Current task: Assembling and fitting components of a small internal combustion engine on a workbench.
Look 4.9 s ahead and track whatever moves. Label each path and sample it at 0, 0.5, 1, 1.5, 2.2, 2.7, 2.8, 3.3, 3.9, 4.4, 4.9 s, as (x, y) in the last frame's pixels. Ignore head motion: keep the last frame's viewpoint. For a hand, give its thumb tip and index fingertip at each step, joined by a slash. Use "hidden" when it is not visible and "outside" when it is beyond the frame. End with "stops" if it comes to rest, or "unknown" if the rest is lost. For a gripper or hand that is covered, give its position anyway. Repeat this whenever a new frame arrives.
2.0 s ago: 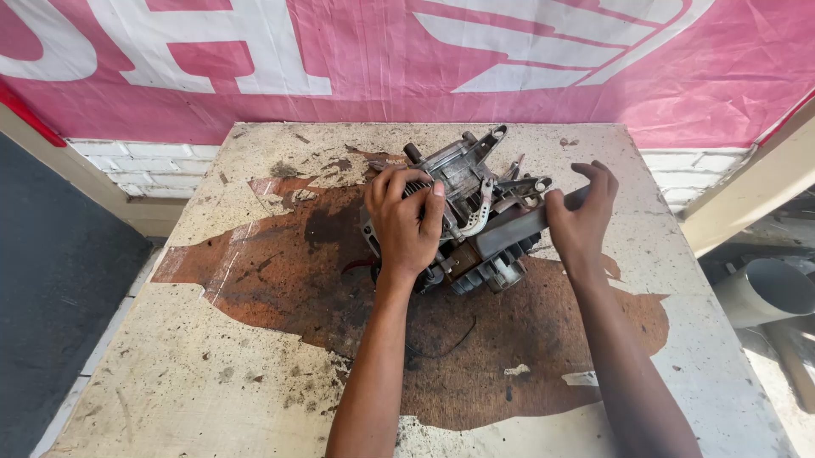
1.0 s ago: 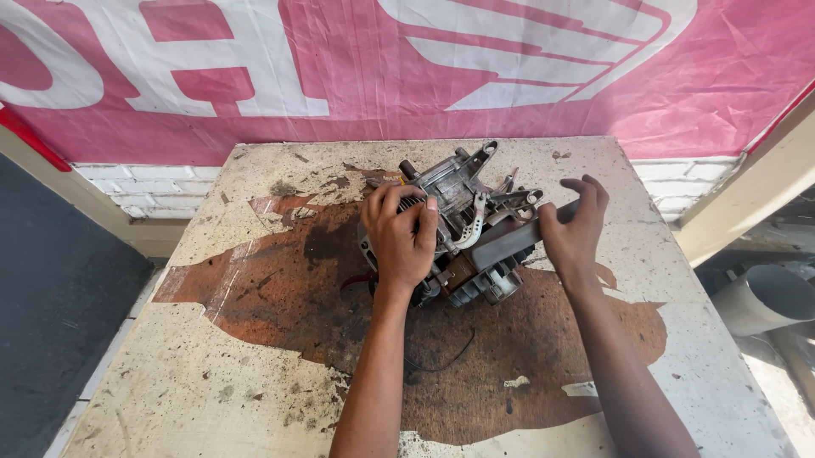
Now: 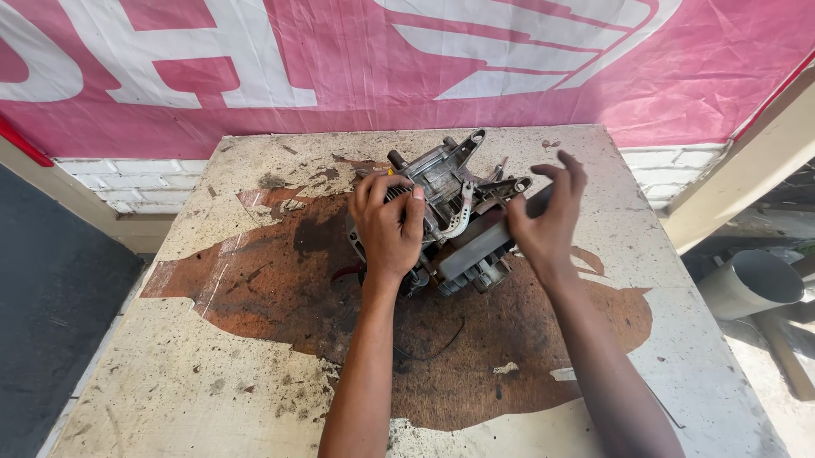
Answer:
flat grey metal file: (499, 232) (519, 220) (512, 221) (520, 219) (502, 232) (504, 226) (474, 252) (503, 232) (491, 246) (486, 250) (486, 253)
left hand: (418, 187)/(421, 210) (403, 186)/(421, 210) (396, 188)/(428, 204) (405, 188)/(421, 206) stops
right hand: (517, 195)/(530, 165) (536, 191)/(553, 160) (534, 195)/(550, 168) (537, 191)/(552, 166) (515, 196)/(530, 166) (522, 190)/(537, 161) (485, 213)/(495, 175) (523, 194)/(533, 164) (510, 204)/(519, 174) (506, 209)/(514, 182) (507, 210)/(514, 180)

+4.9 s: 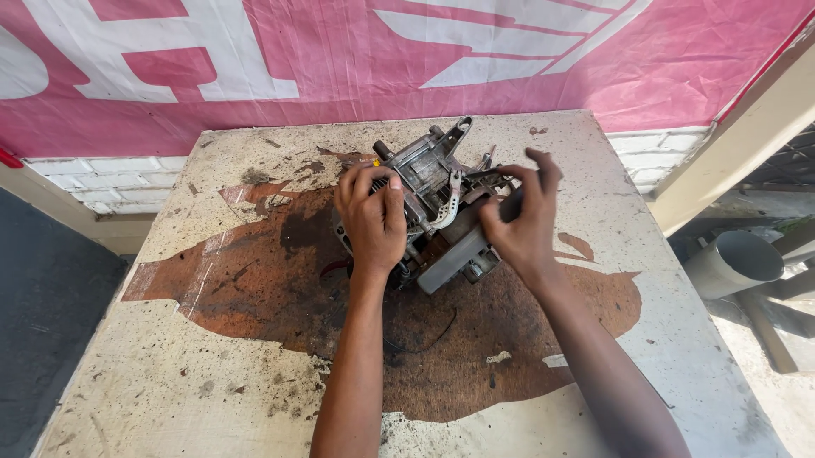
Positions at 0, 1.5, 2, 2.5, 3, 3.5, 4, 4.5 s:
flat grey metal file: (471, 243) (486, 224) (487, 219) (486, 219) (487, 220) (488, 221) (463, 239) (509, 213)
right hand: (492, 199)/(498, 169) (496, 188)/(500, 194) (501, 188)/(502, 195) (494, 190)/(498, 195) (492, 192)/(503, 192) (494, 193)/(500, 189) (462, 214)/(473, 206) (523, 185)/(532, 186)

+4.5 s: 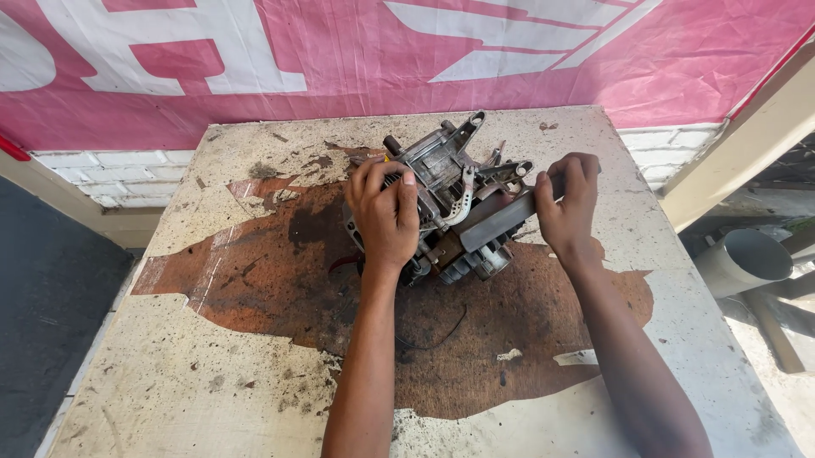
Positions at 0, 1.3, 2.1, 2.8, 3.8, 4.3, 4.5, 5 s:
flat grey metal file: (525, 206) (548, 192) (495, 226) (515, 205) (522, 199) (499, 215) (493, 215) (491, 216)
left hand: (407, 172)/(419, 199) (402, 173)/(420, 191) (402, 173)/(417, 192) (402, 172)/(416, 194) (401, 175)/(417, 192) (402, 176)/(418, 193) (455, 212)/(427, 192) (464, 241)/(426, 182)
right hand: (539, 177)/(548, 178) (562, 171)/(562, 177) (500, 181)/(505, 197) (526, 163)/(566, 119) (534, 170)/(567, 147) (512, 166)/(555, 149) (528, 154)/(539, 175) (503, 173)/(521, 173)

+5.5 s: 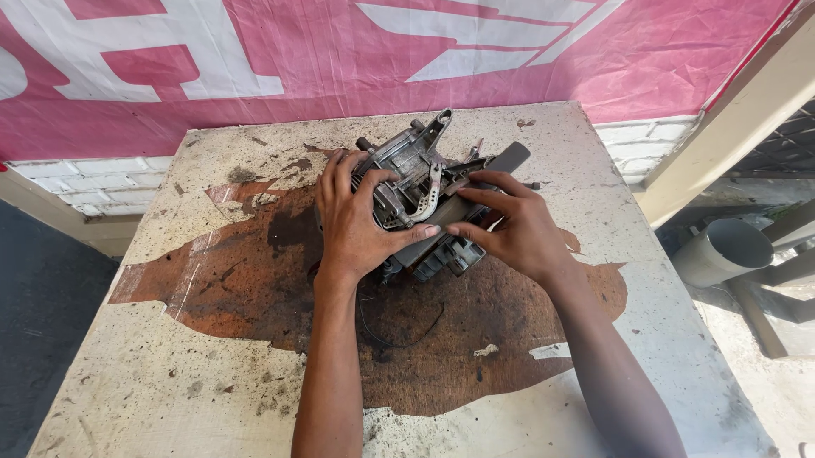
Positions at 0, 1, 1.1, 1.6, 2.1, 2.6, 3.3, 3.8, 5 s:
flat grey metal file: (461, 206) (497, 195) (498, 196) (505, 197) (503, 196) (502, 193) (522, 187) (561, 177) (507, 195)
left hand: (435, 234)/(394, 182) (382, 174)/(389, 198) (379, 174)/(388, 194) (379, 174)/(387, 191) (384, 175)/(388, 197) stops
right hand: (449, 228)/(458, 191) (478, 220)/(484, 190) (482, 221)/(488, 191) (494, 214)/(497, 191) (490, 218)/(495, 193) (485, 215)/(492, 190) (494, 176)/(506, 180) (524, 166)/(548, 171) (463, 199)/(490, 183)

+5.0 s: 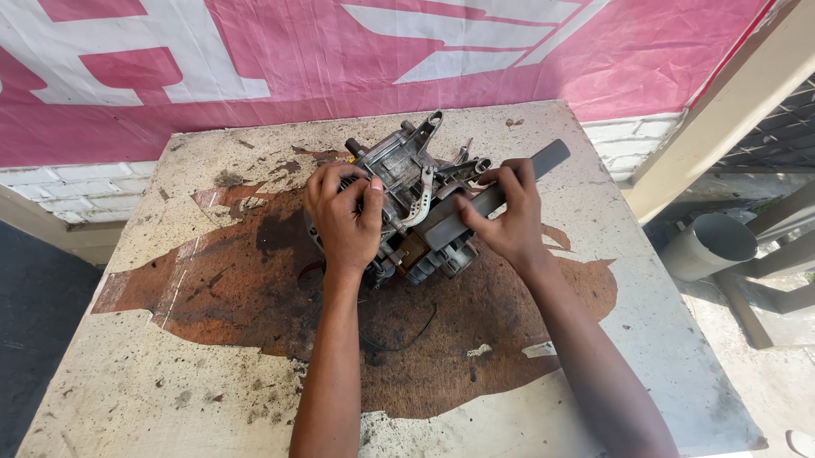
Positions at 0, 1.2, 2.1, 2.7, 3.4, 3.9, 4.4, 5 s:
flat grey metal file: (498, 195) (495, 195) (499, 191) (494, 191) (526, 180) (523, 180) (529, 179) (512, 195)
right hand: (454, 199)/(481, 183) (455, 192)/(482, 189) (454, 197)/(484, 184) (453, 200)/(478, 186) (488, 180)/(512, 174) (483, 181)/(508, 173) (487, 180)/(512, 171) (467, 185)/(491, 186)

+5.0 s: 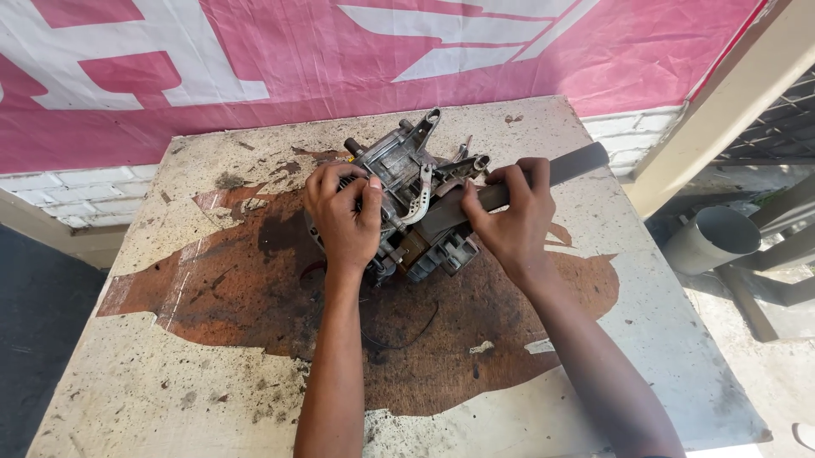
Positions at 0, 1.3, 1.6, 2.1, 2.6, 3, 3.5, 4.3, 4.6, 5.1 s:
flat grey metal file: (512, 191) (496, 201) (492, 198) (528, 179) (519, 177) (508, 180) (512, 178) (503, 187) (499, 192) (490, 195)
right hand: (467, 182)/(490, 182) (460, 196)/(477, 195) (457, 190)/(478, 190) (503, 168)/(512, 171) (495, 171)/(500, 170) (482, 178)/(480, 167) (475, 179)/(496, 169) (455, 206)/(487, 180) (451, 211)/(480, 186) (441, 213)/(469, 189)

